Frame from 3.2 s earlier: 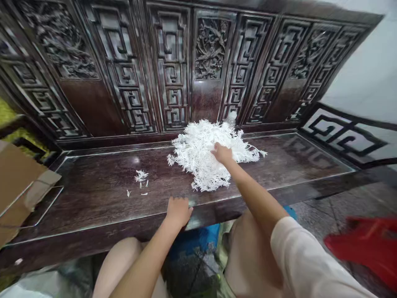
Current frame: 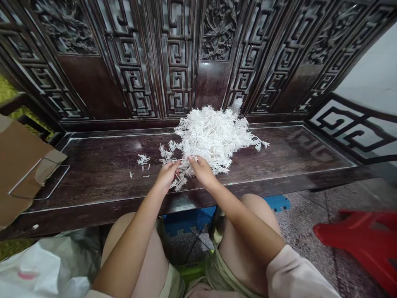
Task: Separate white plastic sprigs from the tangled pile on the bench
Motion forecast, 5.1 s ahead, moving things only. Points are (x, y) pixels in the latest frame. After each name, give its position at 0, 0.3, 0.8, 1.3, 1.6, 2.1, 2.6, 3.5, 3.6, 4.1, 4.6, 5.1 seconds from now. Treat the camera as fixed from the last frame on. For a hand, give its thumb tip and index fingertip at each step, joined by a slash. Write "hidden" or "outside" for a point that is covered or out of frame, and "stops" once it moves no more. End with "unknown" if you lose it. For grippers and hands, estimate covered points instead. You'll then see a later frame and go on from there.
white plastic branched sprig: (179, 167) (181, 168) (181, 173) (190, 177) (190, 177) (188, 178) (189, 172) (187, 179) (187, 178) (188, 178) (191, 172) (185, 173)
left hand: (181, 159)/(180, 166) (180, 162)/(177, 166) (185, 161)/(186, 163) (182, 162)/(185, 161) (182, 162)/(185, 162) (180, 160)/(183, 162) (142, 160)/(142, 162) (189, 164)/(188, 163) (188, 163)/(187, 162) (185, 161)/(184, 164) (146, 153)/(145, 153) (152, 156)/(151, 155)
right hand: (189, 156)/(188, 164) (190, 156)/(193, 164) (185, 161)/(188, 166) (185, 160)/(186, 164) (185, 161)/(186, 166) (184, 162)/(186, 166) (196, 153)/(203, 160) (188, 162)/(188, 166) (187, 162)/(187, 166) (185, 161)/(188, 166) (199, 153)/(203, 158) (187, 161)/(190, 164)

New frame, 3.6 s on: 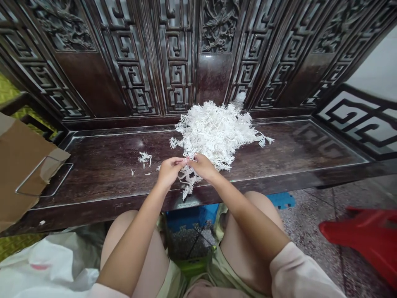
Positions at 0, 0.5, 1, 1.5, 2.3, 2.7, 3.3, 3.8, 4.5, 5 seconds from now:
left hand: (188, 160)/(187, 160) (185, 159)/(185, 161) (146, 150)/(146, 150) (153, 154)/(151, 152) (187, 158)/(184, 160) (181, 154)/(178, 156) (147, 159)/(144, 159) (187, 161)/(186, 159) (188, 159)/(186, 161) (186, 156)/(184, 158)
right hand: (188, 159)/(188, 163) (186, 158)/(188, 163) (200, 150)/(204, 155) (187, 159)/(190, 162) (186, 160)/(186, 159) (189, 158)/(190, 158) (190, 163)/(191, 159) (186, 164)/(187, 162) (186, 161)/(187, 164) (186, 158)/(188, 161)

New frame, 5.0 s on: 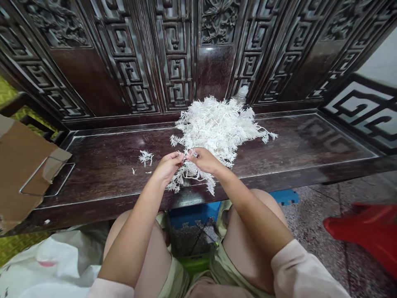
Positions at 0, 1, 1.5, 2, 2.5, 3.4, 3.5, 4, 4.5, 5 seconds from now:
white plastic branched sprig: (189, 172) (186, 175) (188, 175) (190, 175) (190, 175) (182, 174) (181, 173) (186, 176) (188, 172) (187, 172)
left hand: (187, 154)/(185, 157) (177, 154)/(177, 153) (188, 158)/(187, 159) (190, 162)/(187, 161) (191, 163)/(187, 166) (150, 159)/(148, 162) (156, 157)/(155, 159) (188, 163)/(186, 162) (185, 159)/(183, 161) (185, 153)/(183, 156)
right hand: (187, 156)/(188, 159) (187, 162)/(189, 158) (187, 164)/(190, 163) (188, 162)/(198, 162) (187, 164)/(195, 166) (190, 160)/(189, 158) (188, 162)/(187, 158) (185, 167)/(188, 160) (184, 161)/(185, 166) (186, 155)/(185, 161)

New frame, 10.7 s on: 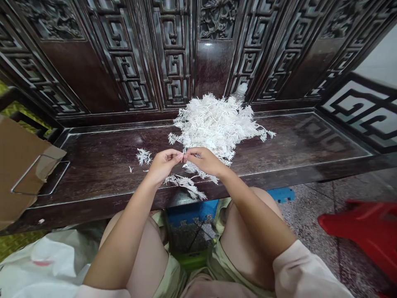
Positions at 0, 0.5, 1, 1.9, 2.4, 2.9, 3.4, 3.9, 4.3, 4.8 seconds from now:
white plastic branched sprig: (188, 175) (188, 175) (194, 169) (189, 172) (188, 171) (189, 170) (188, 171) (189, 169) (190, 166) (186, 167)
left hand: (185, 156)/(184, 156) (186, 155)/(184, 154) (145, 149)/(143, 149) (191, 155)/(191, 157) (189, 159)/(187, 151) (186, 156)/(185, 152) (185, 152)/(183, 151) (170, 146)/(170, 145) (139, 150)/(137, 149) (168, 147)/(168, 146)
right hand: (186, 157)/(184, 163) (184, 154)/(187, 162) (199, 139)/(197, 144) (186, 150)/(183, 153) (188, 149)/(188, 150) (186, 153)/(187, 155) (185, 152)/(186, 155) (189, 145)/(189, 148) (195, 143)/(198, 149) (189, 151)/(190, 154)

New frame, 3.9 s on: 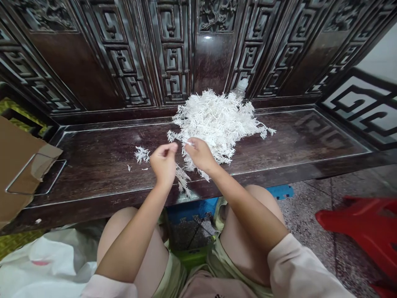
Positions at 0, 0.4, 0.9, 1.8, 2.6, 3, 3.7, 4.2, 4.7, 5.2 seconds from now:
white plastic branched sprig: (188, 167) (189, 164) (185, 165) (186, 166) (187, 167) (187, 166) (187, 164) (189, 166) (197, 162) (182, 165)
left hand: (169, 143)/(169, 142) (137, 147)/(135, 147) (166, 145)/(167, 143) (187, 155)/(185, 152) (186, 155)/(186, 153) (187, 153)/(185, 149) (186, 149)/(184, 151) (187, 151)/(186, 152) (149, 136)/(149, 138) (138, 150)/(138, 150)
right hand: (188, 142)/(188, 146) (194, 141)/(198, 146) (188, 148)/(189, 152) (187, 149)/(189, 153) (184, 153)/(186, 159) (185, 151)/(189, 156) (184, 149)/(190, 152) (186, 149)/(189, 153) (204, 135)/(207, 141) (188, 150)/(191, 154)

